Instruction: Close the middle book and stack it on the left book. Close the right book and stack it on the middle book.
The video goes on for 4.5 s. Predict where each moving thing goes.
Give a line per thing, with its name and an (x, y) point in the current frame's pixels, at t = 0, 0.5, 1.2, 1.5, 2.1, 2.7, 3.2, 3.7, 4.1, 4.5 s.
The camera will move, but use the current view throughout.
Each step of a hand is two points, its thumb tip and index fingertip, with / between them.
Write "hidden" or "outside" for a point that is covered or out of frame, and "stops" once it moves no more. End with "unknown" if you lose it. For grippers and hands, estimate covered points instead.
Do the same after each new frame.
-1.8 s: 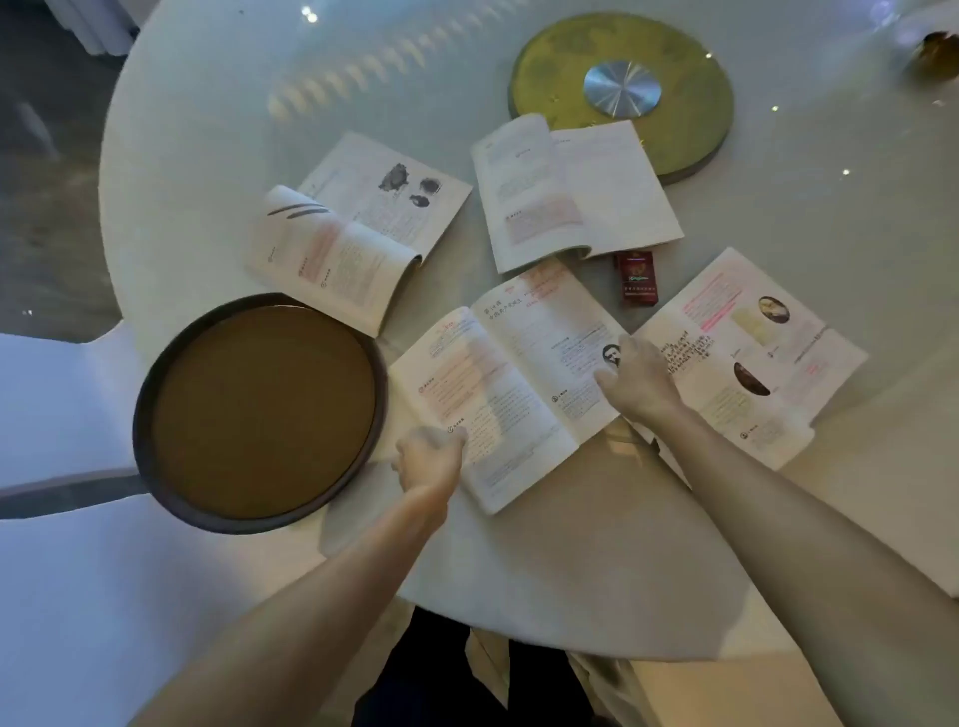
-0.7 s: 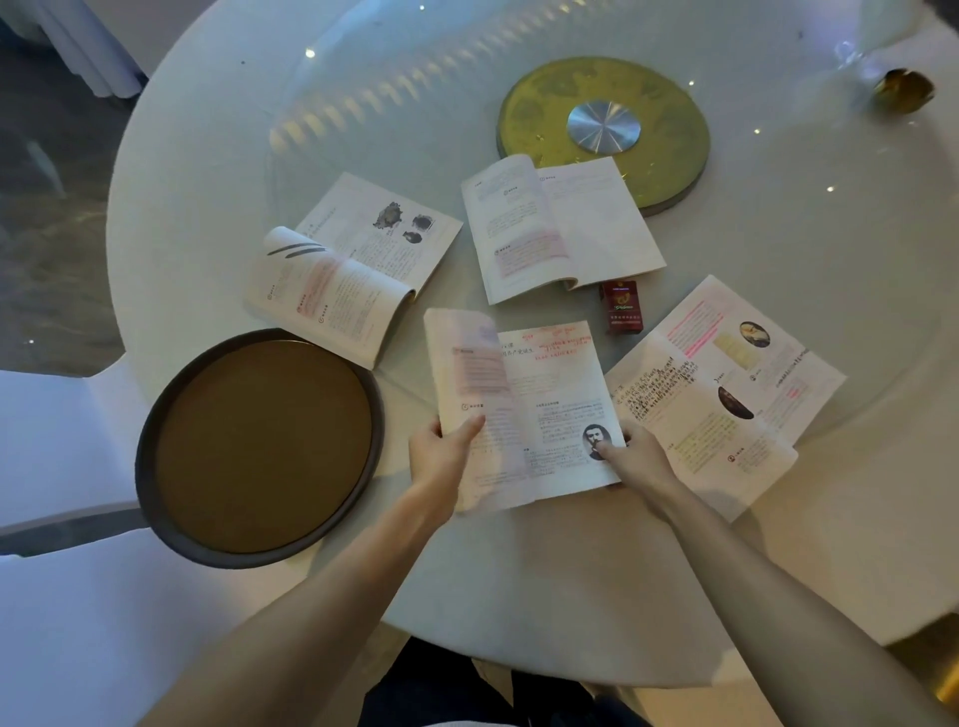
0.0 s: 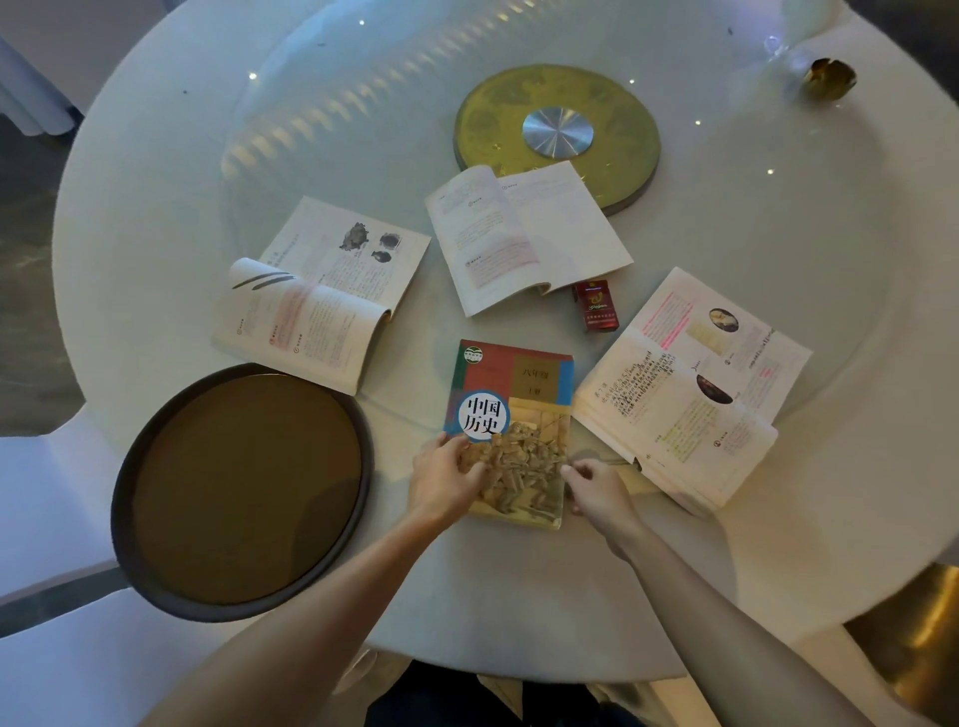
world history textbook with battleship cover: (694, 387) (694, 387) (701, 387) (702, 398) (697, 366) (691, 407) (616, 403) (503, 434) (503, 438) (506, 443)
left hand: (482, 463)/(468, 444) (534, 432)/(522, 416) (617, 378)/(604, 391) (632, 368)/(622, 380) (665, 375)/(661, 388) (670, 391)/(652, 398) (572, 378)/(570, 375) (447, 426)/(449, 413) (449, 434)/(451, 420) (452, 400)/(446, 391)
right hand: (567, 464)/(564, 482) (630, 444)/(628, 449) (731, 465)/(722, 461) (773, 460)/(762, 458) (785, 337)/(786, 343) (761, 442)/(765, 443) (678, 430)/(664, 421) (555, 449)/(559, 452) (559, 445)/(560, 457) (565, 424)/(569, 441)

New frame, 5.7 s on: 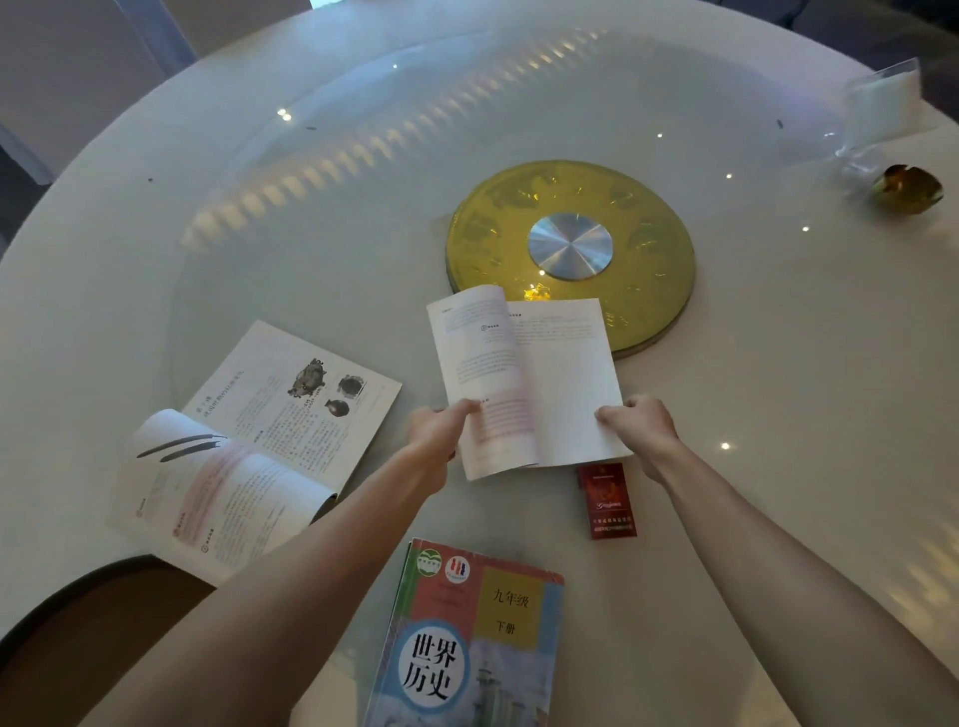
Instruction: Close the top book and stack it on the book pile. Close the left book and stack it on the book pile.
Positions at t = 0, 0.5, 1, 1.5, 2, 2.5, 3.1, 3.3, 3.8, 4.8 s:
world history book with plain beige cover: (529, 384) (523, 394) (498, 453) (463, 602) (465, 688) (466, 678) (490, 635) stops
Chinese history textbook with horse chariot cover: (258, 453) (258, 453) (258, 453) (258, 453) (258, 453) (258, 453) (258, 453) (259, 460) (276, 460) (279, 486)
left hand: (477, 401)/(469, 415) (534, 385)/(542, 399) (444, 486)/(439, 491) (365, 620)/(364, 605) (371, 719)/(372, 677) (396, 694)/(385, 721) (277, 543)/(266, 540) (219, 533)/(183, 553) (216, 542)/(203, 566) (140, 541)/(134, 536)
right hand: (599, 411)/(610, 420) (560, 431)/(547, 376) (539, 483)/(519, 431) (533, 642)/(527, 635) outside (534, 708)/outside (440, 500)/(457, 474) (356, 443)/(376, 411) (339, 413)/(378, 376) (374, 494)/(366, 473)

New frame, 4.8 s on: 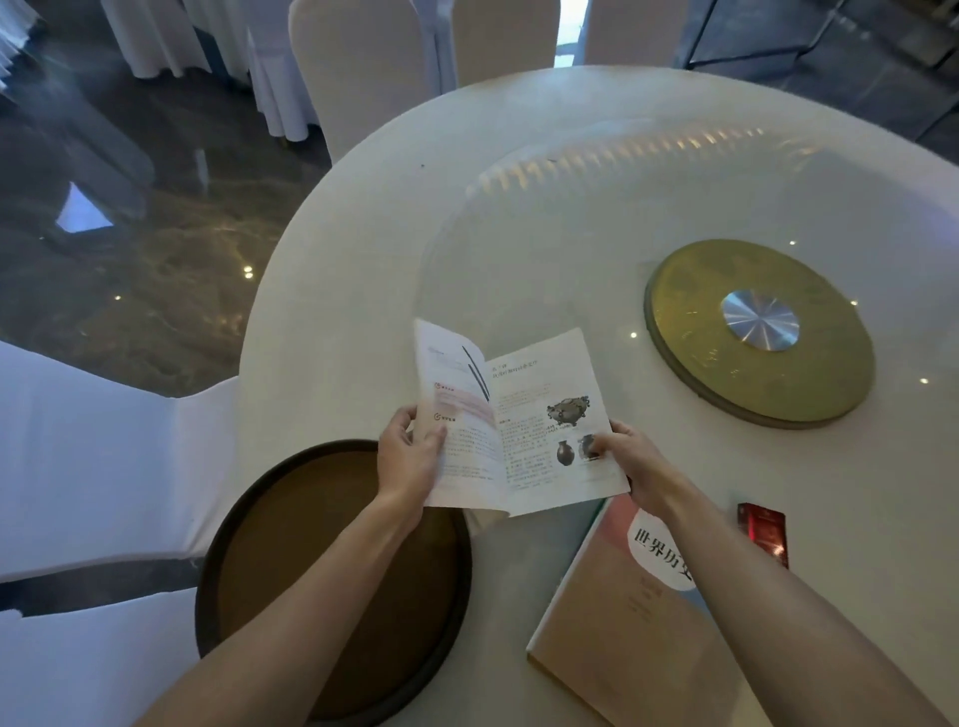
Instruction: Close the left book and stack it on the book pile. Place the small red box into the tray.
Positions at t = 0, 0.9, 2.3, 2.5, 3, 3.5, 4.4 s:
Chinese history textbook with horse chariot cover: (512, 424) (651, 542) (631, 604) (631, 605) (642, 587) (654, 563) (654, 563)
small red box: (764, 534) (764, 534) (764, 534) (764, 534) (764, 534) (764, 534) (763, 578)
left hand: (445, 424)/(440, 418) (613, 560)/(584, 518) (578, 581)/(579, 553) (567, 588)/(573, 571) (576, 575)/(586, 577) (643, 533)/(636, 515) (778, 583)/(769, 576)
right hand: (592, 455)/(578, 439) (741, 601)/(701, 560) (690, 657)/(692, 657) (689, 659)/(683, 668) (695, 634)/(685, 656) (761, 591)/(755, 592) (795, 598)/(787, 585)

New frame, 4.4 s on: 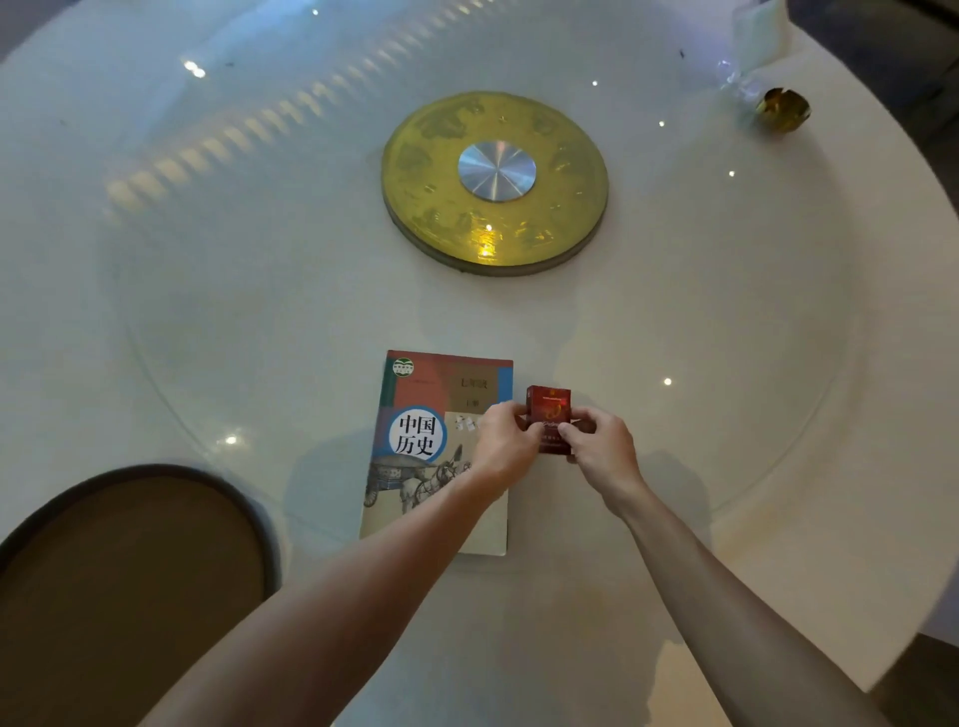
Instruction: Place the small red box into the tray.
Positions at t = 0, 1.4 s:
small red box: (548, 418) (170, 609)
left hand: (537, 422)/(535, 419) (140, 644)/(129, 637)
right hand: (561, 426)/(554, 418) (151, 616)/(173, 591)

